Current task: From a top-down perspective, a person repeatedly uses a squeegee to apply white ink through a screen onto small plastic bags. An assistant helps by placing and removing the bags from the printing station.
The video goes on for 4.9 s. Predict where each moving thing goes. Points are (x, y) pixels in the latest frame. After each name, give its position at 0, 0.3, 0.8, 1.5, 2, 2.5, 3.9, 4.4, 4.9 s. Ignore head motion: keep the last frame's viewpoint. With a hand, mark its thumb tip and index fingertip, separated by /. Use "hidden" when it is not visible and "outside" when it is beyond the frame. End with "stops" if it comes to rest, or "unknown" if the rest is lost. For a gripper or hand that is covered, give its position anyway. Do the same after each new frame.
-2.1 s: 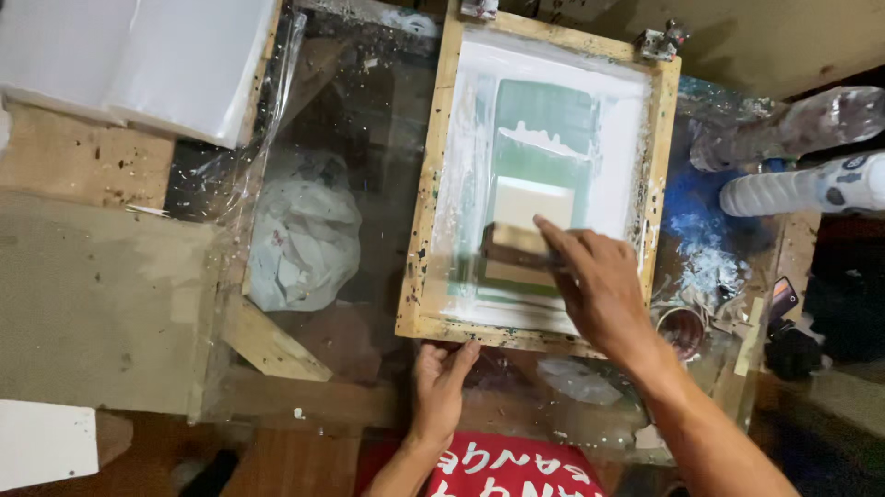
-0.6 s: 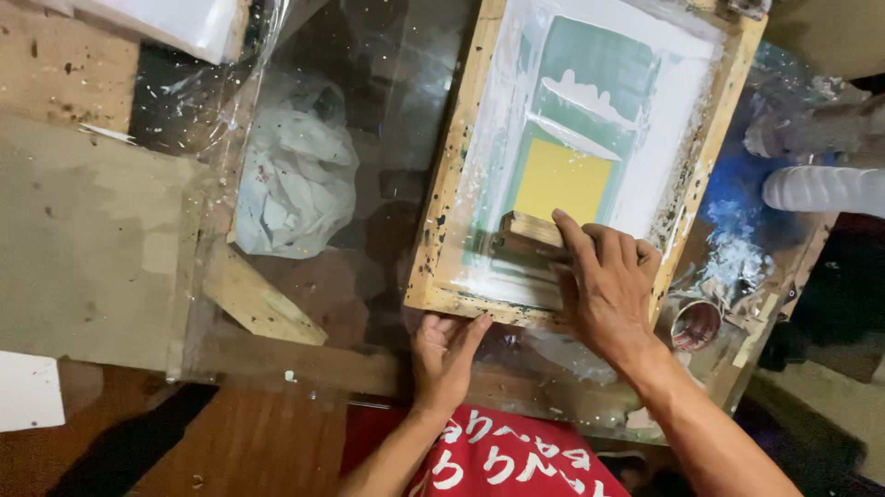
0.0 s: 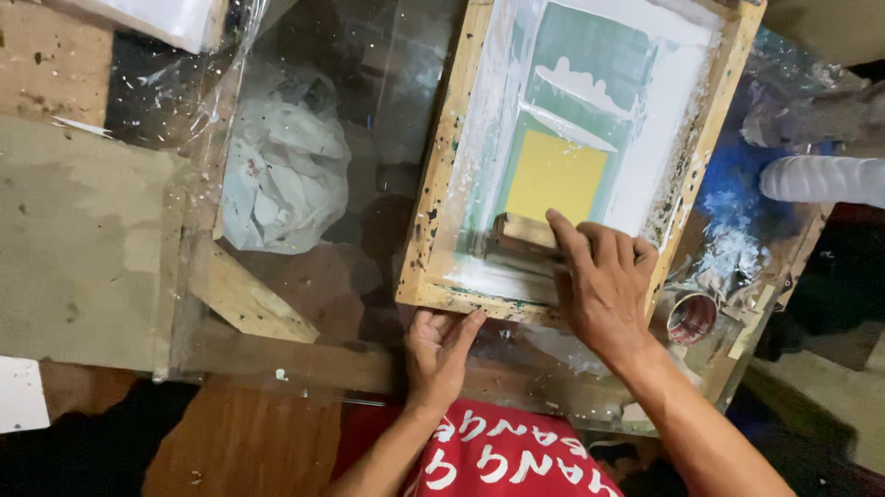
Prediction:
wooden squeegee: (539, 237) (553, 198) (540, 243) (590, 87) outside outside outside outside (762, 279)
wooden screen printing frame: (578, 149) (579, 149) (576, 149) (572, 143) (715, 78) (762, 36) outside (715, 84) (689, 144)
small plastic bag: hidden hidden hidden hidden hidden (538, 203) (574, 220) (326, 240) (50, 343)
left hand: (479, 320)/(466, 308) (482, 321)/(467, 303) (481, 321)/(467, 322) (482, 329)/(476, 316) (575, 284)/(586, 255) (479, 147)/(483, 160) (508, 149)/(508, 159) (181, 208)/(175, 194) (342, 337)/(298, 297)
right hand: (565, 267)/(560, 220) (567, 227)/(571, 182) (565, 275)/(562, 228) (599, 132)/(612, 67) outside/(876, 267) outside outside (871, 162)/outside (761, 315)/(832, 307)

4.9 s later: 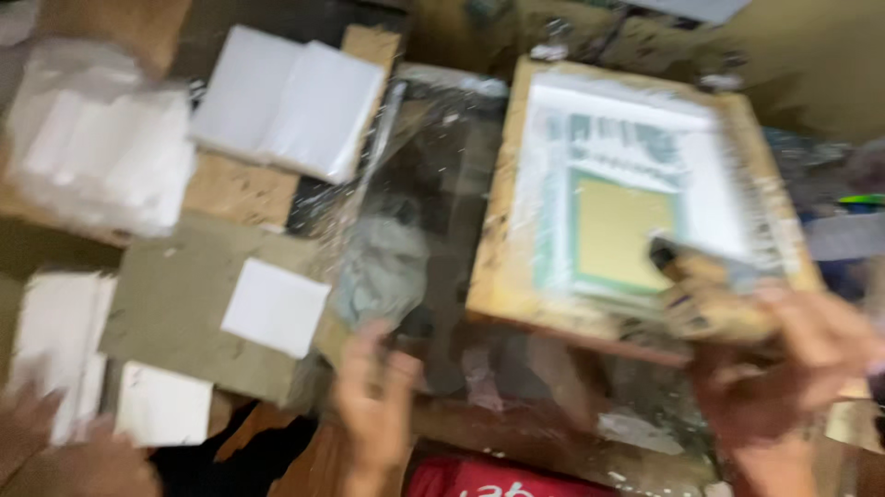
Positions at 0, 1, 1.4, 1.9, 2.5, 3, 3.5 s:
wooden squeegee: (712, 297) (564, 315) (567, 325) (581, 213) (562, 285) (569, 258) (570, 225)
wooden screen printing frame: (629, 207) (591, 224) (591, 225) (583, 224) (584, 224) (583, 219) (590, 224)
left hand: (402, 369)/(373, 340) (521, 399)/(498, 380) (523, 396)/(502, 380) (514, 383)/(496, 385) (514, 372)/(505, 373) (513, 370)/(503, 376) (518, 375)/(506, 375)
right hand: (722, 327)/(770, 311) (588, 332)/(579, 294) (579, 351)/(583, 309) (608, 238)/(595, 200) (595, 303)/(573, 266) (591, 287)/(579, 242) (590, 254)/(580, 215)

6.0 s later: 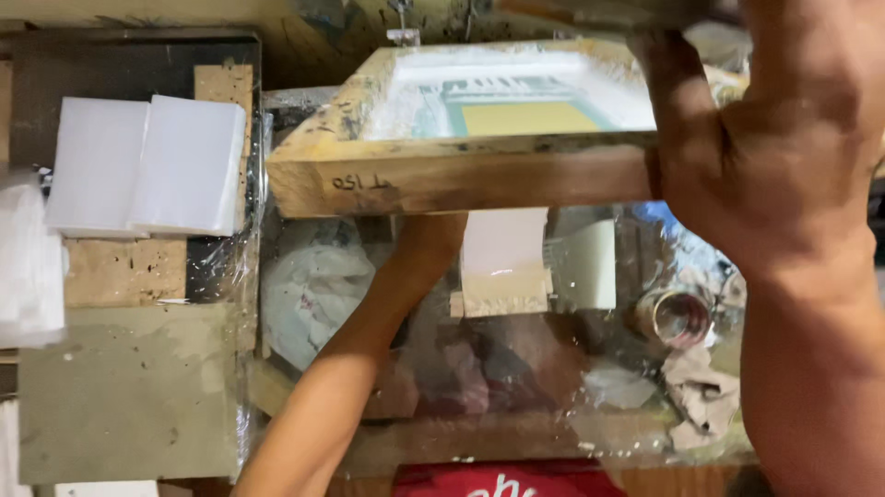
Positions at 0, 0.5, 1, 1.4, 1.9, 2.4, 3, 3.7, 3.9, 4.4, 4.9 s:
wooden squeegee: hidden (611, 23) (709, 87) (560, 241) (506, 345) (479, 135) (489, 299) (474, 166) (477, 204) (482, 296) (468, 176)
wooden screen printing frame: hidden (540, 133) (521, 149) (498, 194) (508, 217) (507, 218) (503, 210) (502, 220) (501, 216) (498, 208) (499, 217)
small plastic bag: (503, 251) (501, 274) (265, 360) (223, 356) (223, 356) hidden hidden hidden hidden hidden hidden
left hand: (462, 201)/(471, 201) (466, 234)/(464, 237) (205, 338)/(188, 309) (446, 417)/(397, 380) (481, 406)/(447, 410) (483, 396)/(445, 402) (477, 396)/(445, 405) (478, 395)/(450, 404) (471, 388)/(454, 388) (466, 379)/(462, 377) (468, 380)/(463, 378)

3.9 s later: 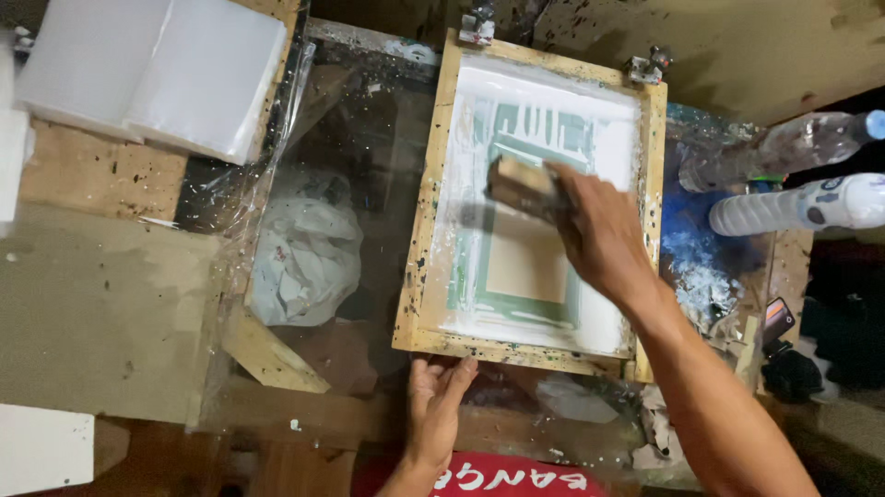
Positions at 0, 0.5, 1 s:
wooden squeegee: (530, 189) (504, 283) (519, 159)
right hand: (559, 216)/(549, 176) (542, 309)/(518, 269) (544, 200)/(535, 147)

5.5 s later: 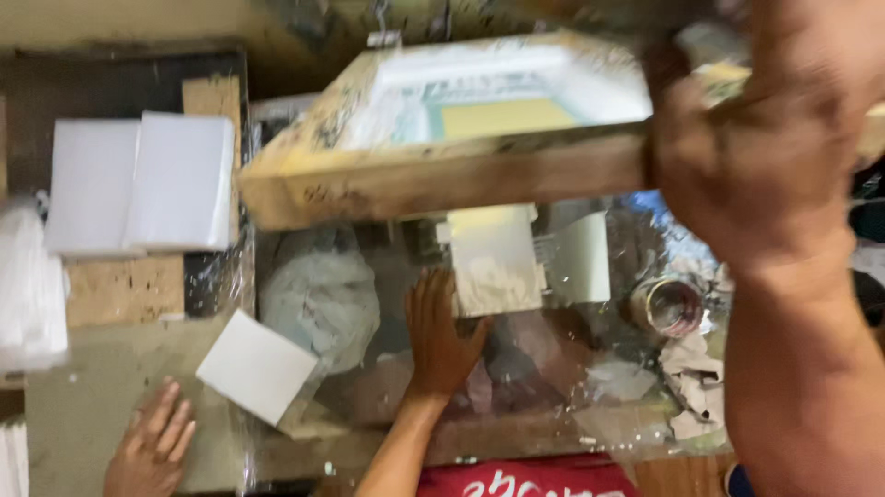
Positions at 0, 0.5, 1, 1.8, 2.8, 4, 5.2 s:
wooden squeegee: (636, 14) outside (570, 174) (445, 114) (477, 267) (468, 229) (490, 299)
wooden screen printing frame: (512, 121) (533, 116) (500, 164) (499, 219) (481, 208) stops
left hand: (490, 322)/(454, 282) (488, 320)/(456, 278) (497, 354)/(453, 311) (490, 415)/(439, 388) (479, 406)/(452, 396) (465, 375)/(456, 378) (471, 367)/(465, 375)
right hand: (685, 49)/outside (655, 58)/outside (633, 200)/(636, 150) (479, 131)/(452, 108) (513, 274)/(484, 250) (506, 253)/(473, 213) (522, 324)/(492, 286)

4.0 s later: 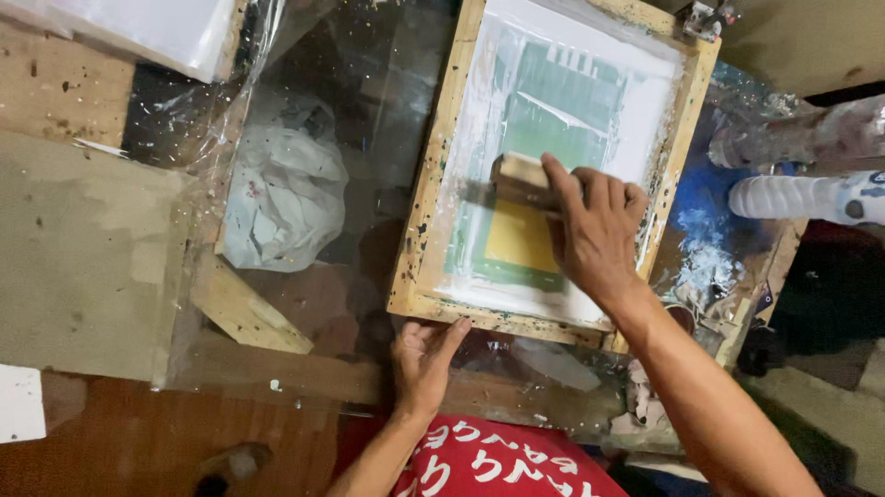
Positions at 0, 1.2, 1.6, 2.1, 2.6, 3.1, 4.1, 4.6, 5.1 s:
wooden squeegee: (534, 181) (521, 264) (551, 126) (706, 262) (879, 179) outside outside (633, 303) (613, 8)
wooden screen printing frame: (553, 166) (552, 171) (552, 167) (629, 145) (709, 108) (850, 43) (757, 117) (566, 178) (543, 185)
small plastic bag: hidden hidden hidden hidden (527, 217) (537, 200) (261, 259) (196, 266) (196, 266)
left hand: (464, 331)/(449, 330) (476, 326)/(458, 329) (476, 328)/(457, 339) (522, 366)/(497, 356) (486, 147)/(481, 167) (511, 90)/(507, 99) (123, 210)/(130, 202) (436, 334)/(449, 318) (171, 269)/(195, 238)
right hand: (558, 223)/(555, 168) (542, 299)/(537, 254) (564, 176)/(563, 112) (740, 293)/(782, 233) unknown

